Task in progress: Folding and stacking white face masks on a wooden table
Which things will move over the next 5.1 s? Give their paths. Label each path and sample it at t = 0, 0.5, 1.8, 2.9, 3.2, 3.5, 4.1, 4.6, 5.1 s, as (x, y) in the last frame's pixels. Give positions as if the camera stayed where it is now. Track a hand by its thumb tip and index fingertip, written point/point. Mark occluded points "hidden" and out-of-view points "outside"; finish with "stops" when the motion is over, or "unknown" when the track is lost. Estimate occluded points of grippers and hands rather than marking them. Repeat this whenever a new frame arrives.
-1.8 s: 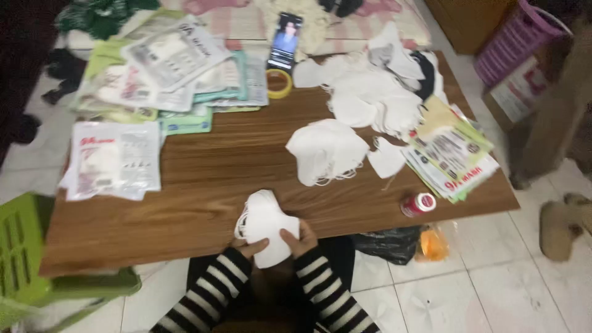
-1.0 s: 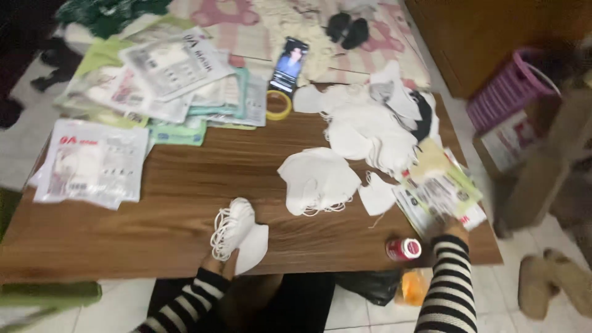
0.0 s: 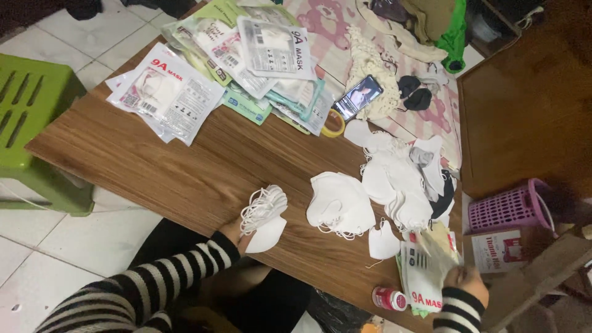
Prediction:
stack of folded white face masks: (265, 218) (225, 191) (297, 226) (307, 223) (260, 258) (239, 253) (247, 251) (271, 232) (254, 221)
light green mask pouch: (437, 254) (289, 201) (238, 193) (238, 175) (231, 181) (242, 195) (239, 191) (235, 181) (224, 183)
left hand: (255, 227)/(256, 214) (220, 205)/(219, 196) (231, 238)/(236, 225) (247, 190)/(247, 189) (247, 215)/(253, 208) (252, 217)/(252, 216) (243, 199)/(252, 192) (250, 201)/(254, 193) (256, 211)/(260, 195)
right hand: (457, 272)/(457, 276) (290, 182)/(292, 177) (301, 234)/(310, 233) (286, 246)/(289, 235) (272, 261)/(272, 252) (255, 258)/(244, 246) (258, 250)/(261, 242) (280, 230)/(287, 218) (259, 215)/(266, 210)

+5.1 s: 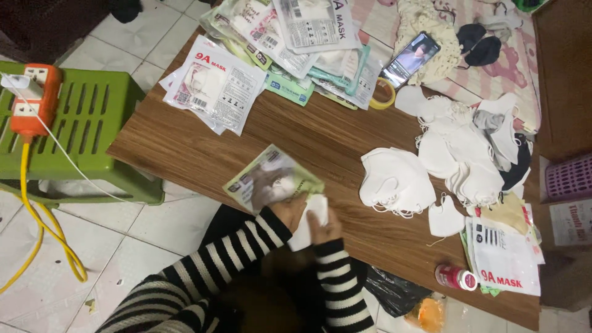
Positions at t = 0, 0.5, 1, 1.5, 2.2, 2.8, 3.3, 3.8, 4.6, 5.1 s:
stack of folded white face masks: (305, 218) (292, 199) (283, 227) (194, 87) (212, 75) stops
light green mask pouch: (273, 183) (292, 197) (287, 225) (196, 86) (213, 74) stops
bunch of white face masks: hidden hidden hidden hidden hidden (387, 177) (351, 192) (341, 208) (303, 219) (303, 218)
left hand: (306, 207)/(308, 191) (312, 238)/(320, 221) (266, 224)/(278, 210) (230, 111)/(236, 111) (232, 141)/(209, 133) (309, 208)/(312, 204) (310, 210)/(314, 205) (305, 195)/(305, 191) (294, 199)/(299, 195) (296, 197)/(301, 195)
right hand: (309, 210)/(315, 204) (311, 221)/(312, 218) (326, 203)/(325, 197) (326, 210)/(323, 201) (344, 216)/(347, 218) (384, 179)/(410, 162) (361, 196)/(376, 186) (361, 207)/(368, 203) (349, 194)/(371, 176) (349, 193)/(368, 184)

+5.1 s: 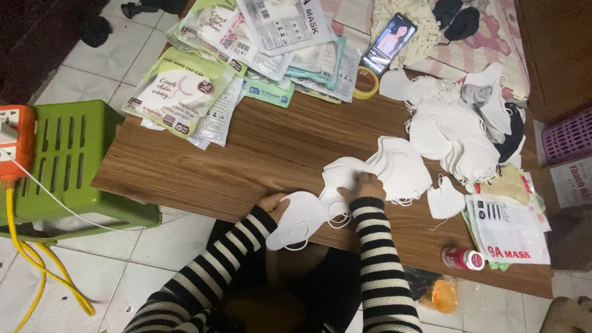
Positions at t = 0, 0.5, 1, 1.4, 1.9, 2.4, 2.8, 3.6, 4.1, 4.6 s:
right hand: (339, 188)/(358, 175) (339, 188)/(358, 170) (342, 189)/(356, 178) (359, 184)/(369, 183) (322, 208)/(331, 204) (309, 209)/(318, 209) (322, 199)/(331, 199) (351, 180)/(359, 174) (320, 203)/(329, 200) (305, 207)/(315, 207)

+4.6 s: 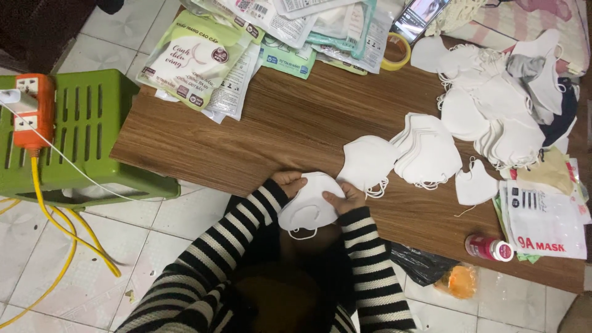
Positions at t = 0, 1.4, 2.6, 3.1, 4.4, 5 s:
white folded face mask: (367, 162) (367, 162) (367, 162) (368, 176) (377, 176) (366, 178)
left hand: (304, 181)/(307, 180) (305, 182)/(303, 190) (309, 185)/(310, 182) (296, 170)/(296, 157) (309, 171)/(312, 170) (308, 172)/(311, 173)
right hand: (323, 192)/(333, 192) (363, 162)/(382, 151) (329, 190)/(334, 188) (352, 184)/(359, 176) (335, 191)/(349, 173) (363, 172)/(381, 157)

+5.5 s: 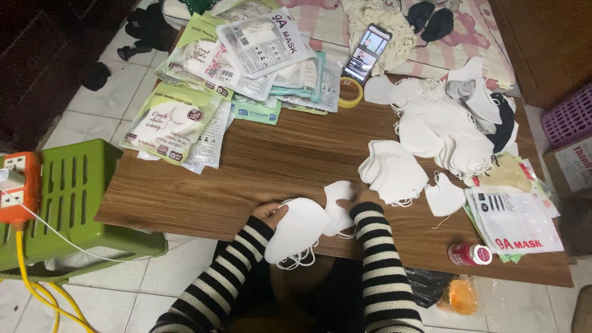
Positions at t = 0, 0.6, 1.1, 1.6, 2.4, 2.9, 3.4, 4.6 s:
bunch of white face masks: (296, 231) (295, 231) (295, 226) (295, 224) (299, 225) (318, 178) (325, 166) (316, 186)
left hand: (286, 207)/(288, 209) (285, 206)/(286, 208) (282, 204)/(280, 204) (280, 202)/(279, 202) (284, 206)/(285, 207) (315, 156)/(311, 158) (323, 163)/(324, 165) (315, 167)/(314, 168)
right hand: (341, 202)/(353, 188) (337, 201)/(355, 191) (350, 201)/(363, 196) (354, 202)/(369, 194) (355, 201)/(368, 192) (357, 202)/(371, 195) (356, 200)/(369, 194) (338, 178)/(344, 173)

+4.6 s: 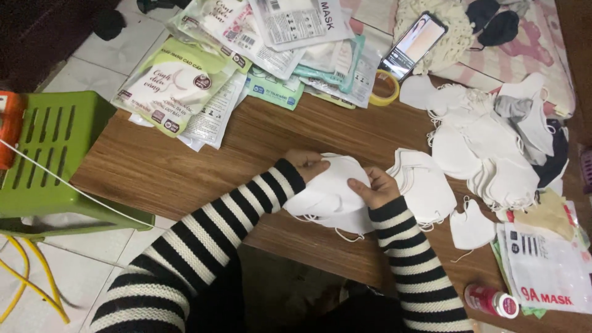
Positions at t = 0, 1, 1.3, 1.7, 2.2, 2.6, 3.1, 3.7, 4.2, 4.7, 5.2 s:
bunch of white face masks: (324, 185) (303, 171) (305, 188) (309, 189) (315, 205) (314, 192) (318, 188) (316, 190) stops
white folded face mask: (352, 220) (351, 207) (340, 209) (345, 223) (324, 214) hidden hidden hidden hidden hidden hidden
pile of white face masks: (424, 187) (424, 187) (424, 187) (424, 187) (424, 187) (424, 187) (400, 181) (387, 185) (386, 185) stops
left hand: (326, 164)/(325, 164) (305, 150)/(305, 151) (316, 171)/(310, 166) (319, 172)/(316, 167) (325, 181)/(322, 176) (321, 173)/(317, 170) (322, 168)/(315, 161) stops
right hand: (351, 180)/(358, 176) (362, 198)/(369, 193) (345, 203)/(354, 184) (352, 198)/(358, 193) (339, 195)/(345, 192) (382, 183)/(387, 177) (378, 197)/(386, 185) (391, 192)/(419, 179) (387, 194)/(419, 175) (389, 194)/(420, 173) (410, 191)/(406, 176)

